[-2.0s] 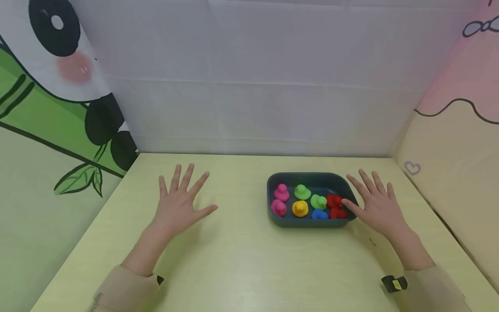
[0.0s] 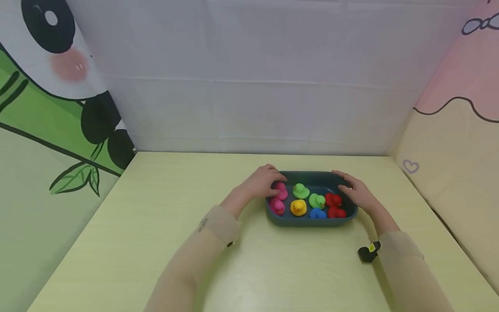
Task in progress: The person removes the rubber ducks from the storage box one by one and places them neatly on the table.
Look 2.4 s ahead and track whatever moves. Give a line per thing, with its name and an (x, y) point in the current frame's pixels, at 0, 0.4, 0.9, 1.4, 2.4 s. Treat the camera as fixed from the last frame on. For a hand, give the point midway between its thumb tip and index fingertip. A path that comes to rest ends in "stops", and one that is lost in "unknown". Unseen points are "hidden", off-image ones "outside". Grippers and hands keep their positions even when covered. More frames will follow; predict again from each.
left hand: (276, 187) (277, 186) (277, 187) (276, 188) (267, 180)

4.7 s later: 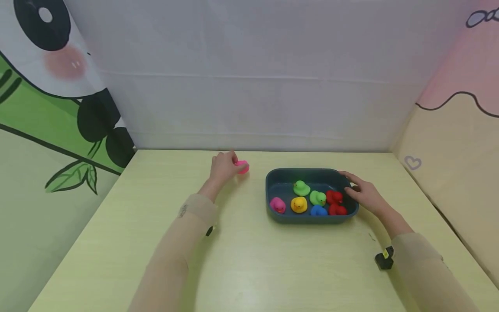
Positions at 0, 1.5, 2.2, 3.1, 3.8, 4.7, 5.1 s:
left hand: (234, 164) (238, 174) (236, 169) (233, 162) (242, 166) (273, 190) (277, 201)

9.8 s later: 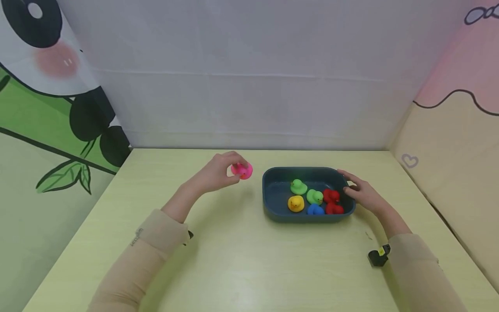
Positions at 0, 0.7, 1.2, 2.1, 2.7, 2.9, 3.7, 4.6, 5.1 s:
pink rubber duck: (244, 171) (226, 164) (220, 163) (219, 168) stops
left hand: (236, 173) (220, 165) (215, 163) (213, 166) (213, 167) (213, 167) (211, 158) (223, 151) (237, 155)

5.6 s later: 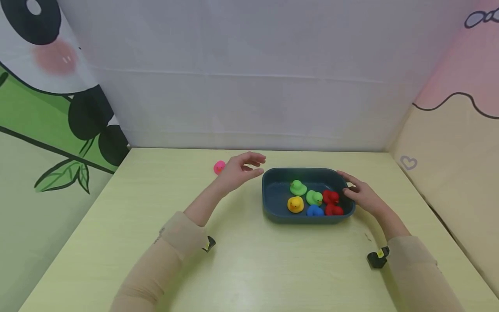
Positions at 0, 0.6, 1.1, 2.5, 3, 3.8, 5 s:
yellow rubber duck: (296, 205) (296, 205) (296, 205) (296, 205) (298, 201) (294, 182) (271, 162)
left hand: (258, 165) (279, 183) (285, 192) (290, 203) (291, 200) (285, 182) (263, 162)

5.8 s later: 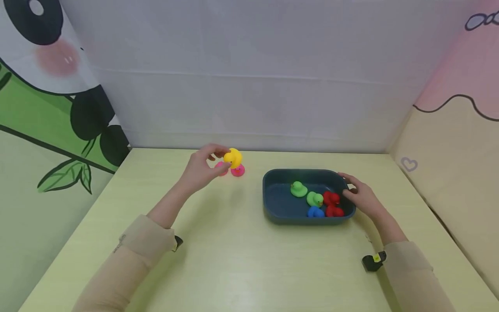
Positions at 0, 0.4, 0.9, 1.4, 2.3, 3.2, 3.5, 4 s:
yellow rubber duck: (233, 159) (216, 156) (205, 155) (204, 157) (207, 166) stops
left hand: (223, 159) (206, 155) (196, 154) (196, 156) (200, 163) stops

